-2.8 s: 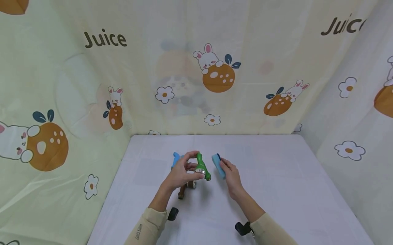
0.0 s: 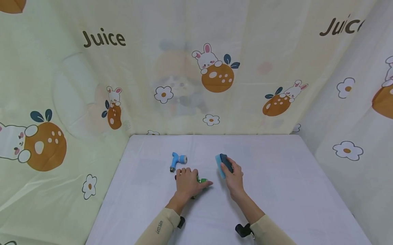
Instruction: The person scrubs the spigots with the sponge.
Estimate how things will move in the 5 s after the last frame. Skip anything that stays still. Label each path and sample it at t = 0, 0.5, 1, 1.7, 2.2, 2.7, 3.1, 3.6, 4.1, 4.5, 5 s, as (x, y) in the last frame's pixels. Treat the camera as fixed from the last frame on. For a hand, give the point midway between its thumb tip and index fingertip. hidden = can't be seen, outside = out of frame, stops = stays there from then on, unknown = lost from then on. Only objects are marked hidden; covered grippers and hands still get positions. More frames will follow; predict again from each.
blue spigot: (177, 160) (177, 160) (179, 159) (181, 162) (184, 152) (194, 155) (198, 156) (199, 157) (203, 159) (206, 162) (209, 164)
blue sponge with dark scouring side: (223, 164) (223, 164) (223, 164) (224, 165) (223, 163) (220, 163) (212, 163) (212, 162) (213, 160) (215, 159) (214, 153)
left hand: (210, 180) (201, 164) (190, 156) (189, 158) (193, 149) (202, 152) (206, 154) (208, 155) (212, 157) (215, 158) (217, 161)
right hand: (230, 159) (230, 159) (231, 159) (231, 159) (232, 159) (227, 158) (217, 161) (216, 162) (216, 160) (217, 156) (220, 152)

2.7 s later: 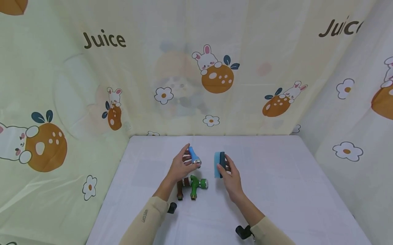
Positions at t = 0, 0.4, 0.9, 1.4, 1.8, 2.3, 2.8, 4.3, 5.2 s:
blue spigot: (194, 156) (198, 157) (199, 157) (203, 160) (206, 162) (209, 165) (211, 165) (205, 158) (200, 151)
blue sponge with dark scouring side: (220, 164) (212, 164) (212, 163) (213, 161) (214, 159) (214, 154) (214, 155) (217, 160) (218, 159)
left hand: (202, 152) (206, 155) (208, 155) (212, 158) (215, 159) (217, 162) (218, 164) (211, 156) (204, 152)
right hand: (227, 158) (217, 161) (216, 162) (216, 160) (217, 157) (220, 152) (222, 154) stops

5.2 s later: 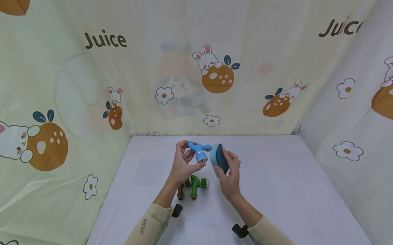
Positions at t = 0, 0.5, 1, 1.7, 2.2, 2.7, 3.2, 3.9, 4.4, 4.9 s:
blue spigot: (200, 151) (201, 154) (200, 155) (202, 155) (200, 153) (203, 155) (205, 160) (204, 164) stops
left hand: (204, 152) (208, 156) (206, 156) (206, 155) (205, 152) (208, 156) (213, 162) stops
right hand: (225, 156) (220, 157) (219, 157) (220, 156) (224, 154) (228, 153) (229, 151) (225, 151) (220, 153) (216, 154)

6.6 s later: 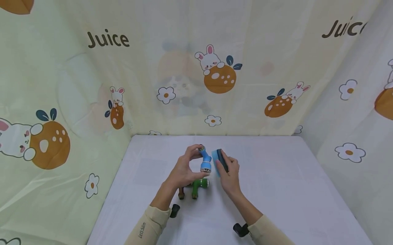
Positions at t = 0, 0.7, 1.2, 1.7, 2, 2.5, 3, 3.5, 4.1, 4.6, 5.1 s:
left hand: (212, 159) (211, 157) (214, 160) (215, 162) (214, 163) (214, 164) (214, 163) (204, 154) (205, 154) (206, 156) (207, 158)
right hand: (224, 154) (217, 160) (219, 156) (219, 151) (219, 152) (221, 154) (225, 153) (228, 155) (222, 162) (222, 156) (226, 151)

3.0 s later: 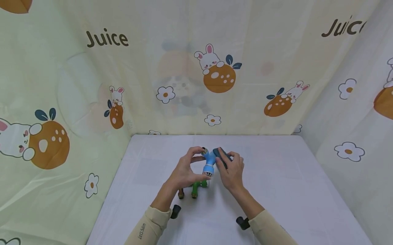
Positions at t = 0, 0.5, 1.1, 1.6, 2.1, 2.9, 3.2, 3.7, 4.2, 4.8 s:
blue spigot: (209, 162) (203, 154) (201, 155) (202, 158) (203, 159) (202, 155) (201, 156) (199, 160) (198, 163) (200, 171)
blue sponge with dark scouring side: (220, 155) (220, 158) (215, 162) (216, 157) (221, 154) (212, 163) stops
left hand: (214, 162) (204, 154) (205, 153) (205, 156) (207, 157) (205, 154) (209, 157) (210, 160) (208, 161) (211, 164)
right hand: (224, 152) (227, 154) (222, 161) (222, 155) (226, 151) (219, 162) (219, 162) (217, 162) stops

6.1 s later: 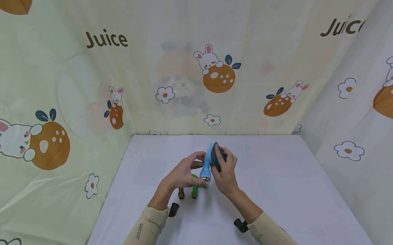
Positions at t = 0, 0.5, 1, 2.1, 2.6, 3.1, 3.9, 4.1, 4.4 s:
blue spigot: (206, 169) (204, 167) (199, 159) (201, 161) (203, 162) (202, 160) (189, 157) (189, 159) (189, 149)
blue sponge with dark scouring side: (216, 154) (217, 155) (211, 164) (214, 161) (215, 162) (216, 163) (211, 160) (205, 163) (203, 165)
left hand: (214, 167) (211, 165) (207, 158) (208, 160) (209, 161) (208, 159) (199, 148) (195, 145) (198, 146)
right hand: (220, 154) (222, 153) (216, 165) (217, 159) (219, 157) (221, 158) (216, 158) (211, 163) (206, 167)

